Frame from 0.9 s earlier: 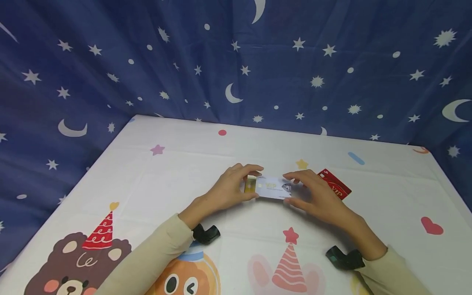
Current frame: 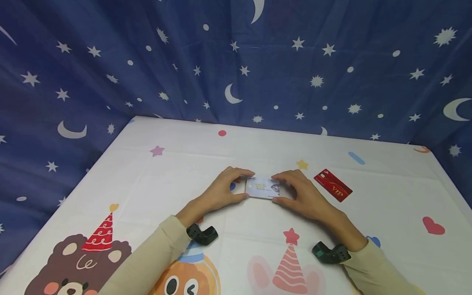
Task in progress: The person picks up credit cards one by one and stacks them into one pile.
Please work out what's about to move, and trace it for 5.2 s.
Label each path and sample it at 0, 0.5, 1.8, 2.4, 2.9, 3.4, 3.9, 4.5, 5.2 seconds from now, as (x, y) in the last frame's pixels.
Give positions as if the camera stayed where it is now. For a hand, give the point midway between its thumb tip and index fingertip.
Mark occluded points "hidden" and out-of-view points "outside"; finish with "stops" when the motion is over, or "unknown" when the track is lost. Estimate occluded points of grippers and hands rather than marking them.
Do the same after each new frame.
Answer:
red VIP card: (333, 185) (333, 185) (333, 185) (333, 185) (333, 185) (334, 183) (331, 183) (329, 183) (312, 177)
left hand: (250, 185) (250, 185) (251, 185) (271, 173) (306, 175) (325, 183) (322, 178) (322, 175) (303, 170)
right hand: (272, 191) (272, 191) (272, 190) (303, 184) (333, 183) (337, 185) (335, 185) (331, 187) (317, 183)

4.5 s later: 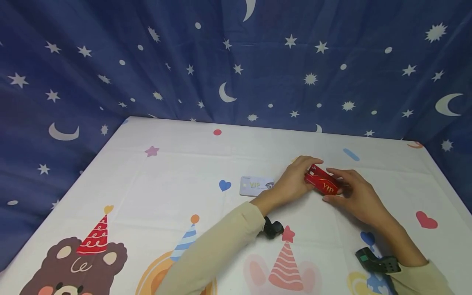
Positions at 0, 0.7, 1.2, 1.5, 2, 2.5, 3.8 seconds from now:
red VIP card: (323, 180) (306, 174) (287, 178) (275, 180) (261, 184) (257, 186) (257, 187)
left hand: (317, 173) (298, 168) (277, 173) (265, 176) (250, 181) (248, 184) (246, 184)
right hand: (325, 184) (312, 180) (295, 181) (284, 183) (268, 186) (263, 188) (264, 189)

